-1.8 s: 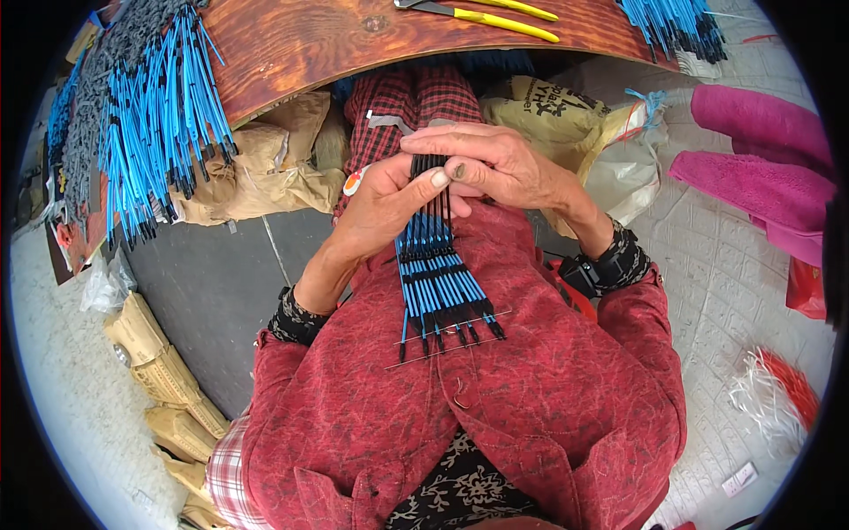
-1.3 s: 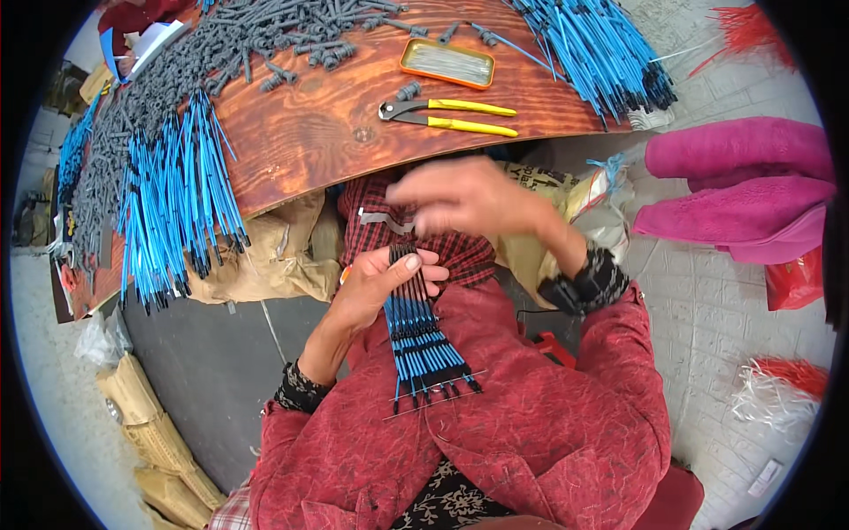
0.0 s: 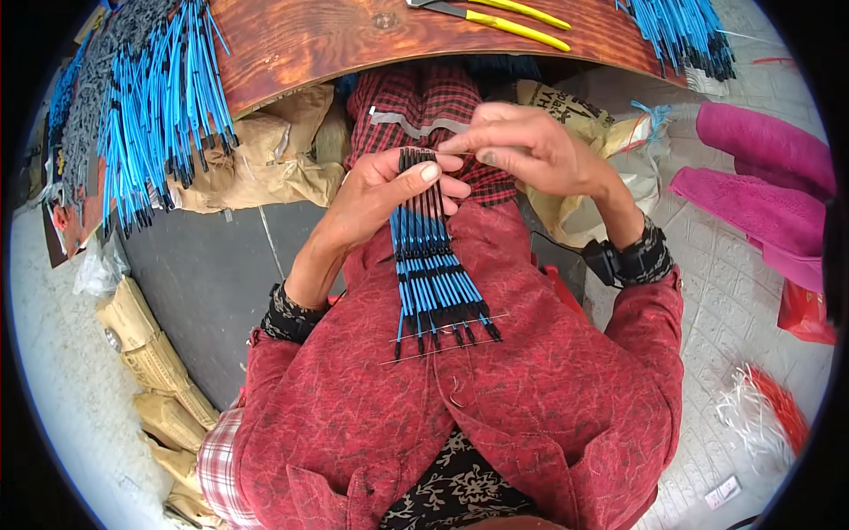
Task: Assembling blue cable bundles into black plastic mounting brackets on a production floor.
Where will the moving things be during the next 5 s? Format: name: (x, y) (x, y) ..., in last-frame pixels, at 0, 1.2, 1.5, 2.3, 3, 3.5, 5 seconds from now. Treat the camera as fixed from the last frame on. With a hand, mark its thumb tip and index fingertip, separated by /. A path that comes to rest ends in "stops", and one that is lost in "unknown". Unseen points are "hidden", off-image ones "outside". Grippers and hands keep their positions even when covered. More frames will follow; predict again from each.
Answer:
left hand: (434, 164)/(455, 164) (434, 166)/(456, 166) (435, 167)/(455, 168) (437, 165)/(457, 164) (437, 168)/(454, 167) (440, 172)/(457, 172) (441, 172)/(445, 183)
right hand: (490, 152)/(456, 147) (498, 167)/(465, 154) (498, 169)/(465, 155) (501, 164)/(465, 151) (484, 172)/(461, 160) (478, 177)/(456, 158) (482, 163)/(459, 148)

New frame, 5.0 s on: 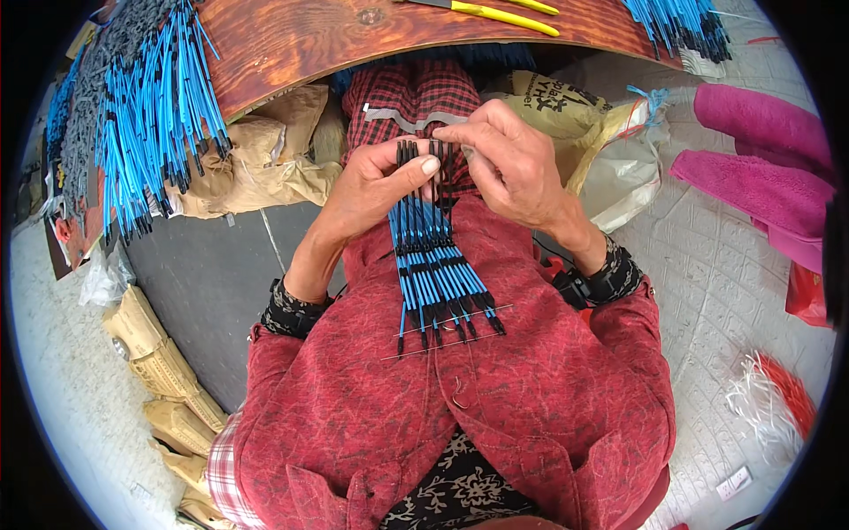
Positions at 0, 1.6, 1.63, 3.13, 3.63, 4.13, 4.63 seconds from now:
left hand: (434, 162)/(438, 173) (434, 163)/(430, 190) (433, 163)/(430, 190) (413, 160)/(427, 185) (420, 157)/(431, 183) (422, 161)/(426, 185) (419, 163)/(423, 183)
right hand: (475, 150)/(450, 135) (467, 147)/(439, 138) (467, 147)/(439, 138) (448, 149)/(426, 141) (436, 149)/(427, 136) (442, 146)/(435, 139) (434, 150)/(413, 138)

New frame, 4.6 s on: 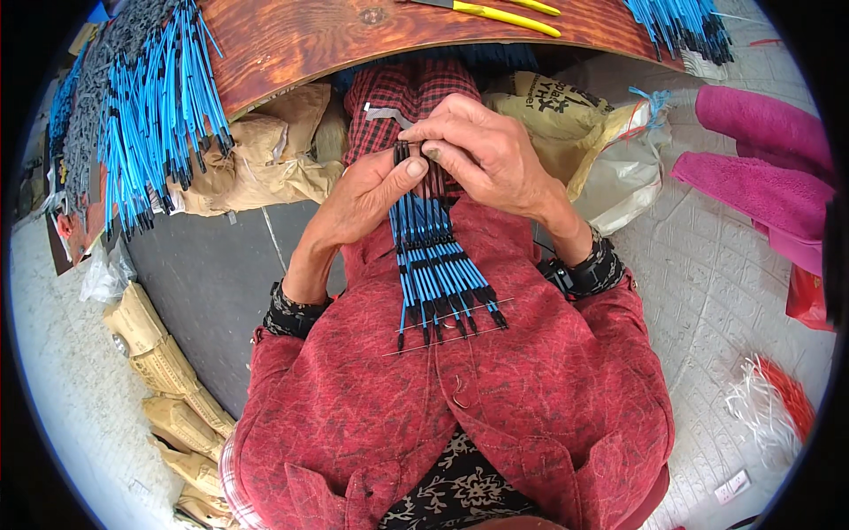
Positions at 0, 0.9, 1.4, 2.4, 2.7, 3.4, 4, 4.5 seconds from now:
bundle of blue ribs with black joints: (428, 248) (428, 248) (427, 246) (429, 235) (431, 230) (439, 230) (441, 220) (426, 211)
left hand: (420, 161)/(424, 182) (417, 159)/(429, 173) (424, 171)/(450, 189) (438, 187)/(458, 199) (440, 189)/(463, 189) (451, 202)/(473, 209) (446, 201)/(457, 210) (427, 189)/(443, 185)
right hand: (435, 149)/(414, 137) (429, 147)/(417, 139) (436, 141)/(417, 123) (451, 136)/(345, 154) (429, 133)/(354, 148) (437, 73)/(459, 124) (484, 252)/(448, 247) (471, 245)/(408, 245)

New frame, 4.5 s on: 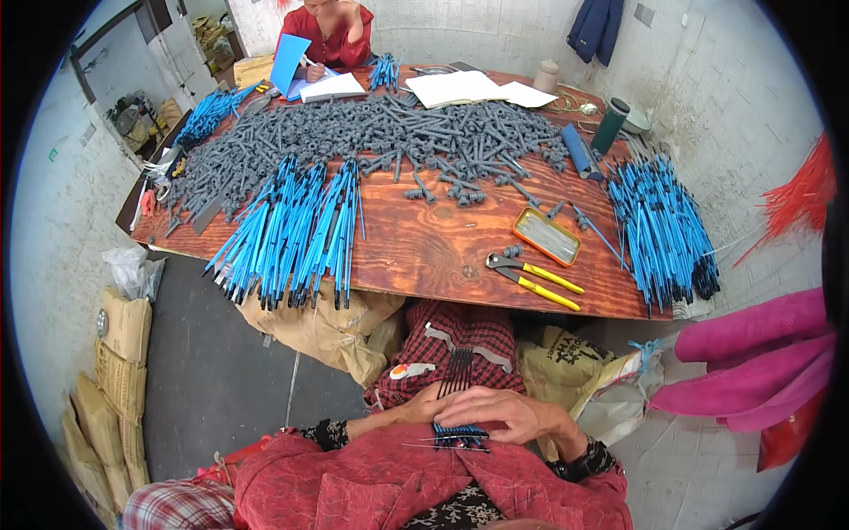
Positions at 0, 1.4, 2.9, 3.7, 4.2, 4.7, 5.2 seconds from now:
bundle of blue ribs with black joints: (458, 411) (455, 364) (458, 373) (457, 371) (454, 363) (447, 355) (446, 354)
left hand: (460, 398)/(470, 400) (449, 352)/(459, 337) (484, 349)/(497, 345) (488, 347)/(487, 352) (484, 337)/(484, 341) (458, 307)/(468, 319) (459, 304)/(467, 316)
right hand: (484, 437)/(447, 422) (455, 352)/(440, 349) (450, 352)/(434, 346) (441, 360)/(430, 338) (439, 364)/(435, 334) (468, 355)/(470, 336) (472, 352)/(463, 339)

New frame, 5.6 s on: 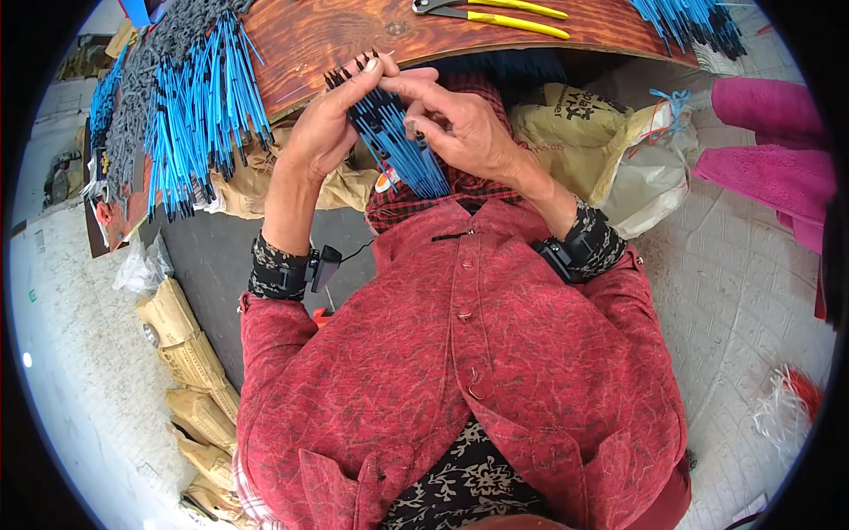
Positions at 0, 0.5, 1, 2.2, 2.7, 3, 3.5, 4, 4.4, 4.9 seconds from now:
bundle of blue ribs with black joints: (393, 135) (392, 136) (398, 136) (404, 152) (402, 154) (407, 151) (416, 125) (416, 126) (419, 127) (433, 134)
left hand: (369, 61)/(395, 70) (372, 59)/(400, 73) (378, 55)/(408, 71) (412, 104)/(422, 112) (413, 103)/(422, 111) (415, 101)/(425, 114) (330, 86)/(327, 53) (343, 74)/(342, 60) (419, 83)/(418, 50) (427, 70)/(442, 68)
right hand: (418, 124)/(389, 85) (420, 127)/(389, 112) (407, 133)/(371, 120) (376, 149)/(368, 133) (375, 151)/(366, 133) (384, 153)/(376, 144) (389, 104)/(383, 120) (391, 113)/(388, 121) (395, 114)/(389, 118) (406, 129)/(394, 108)

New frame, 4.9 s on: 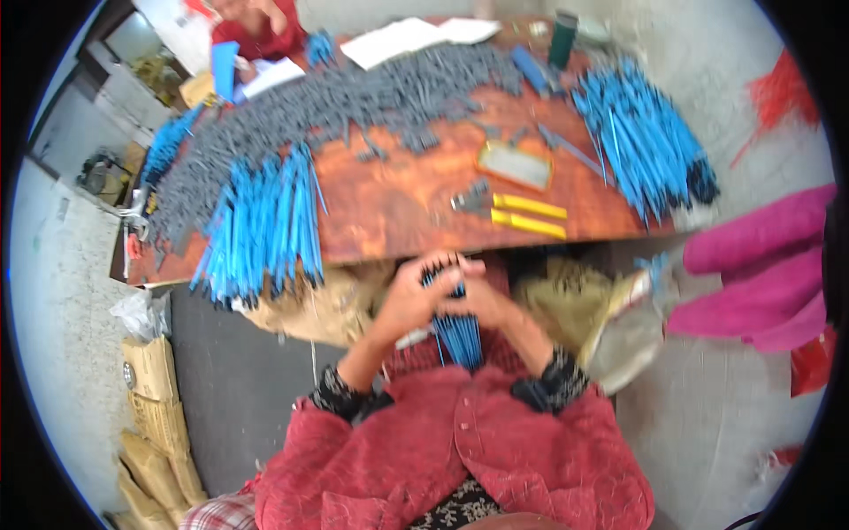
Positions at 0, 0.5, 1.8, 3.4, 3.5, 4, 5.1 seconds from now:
bundle of blue ribs with black joints: (454, 318) (471, 321) (473, 320) (475, 323) (475, 322) stops
left hand: (459, 272)/(469, 269) (472, 277)/(480, 275) (473, 267)/(481, 259) (483, 279)/(497, 263) (478, 276)/(491, 255) (452, 282)/(455, 260) (444, 276)/(432, 244)
right hand: (434, 309)/(426, 287) (455, 299)/(450, 291) (457, 299)/(453, 287) (458, 302)/(451, 281) (455, 300)/(453, 284) (459, 299)/(452, 300) (459, 294)/(455, 283)

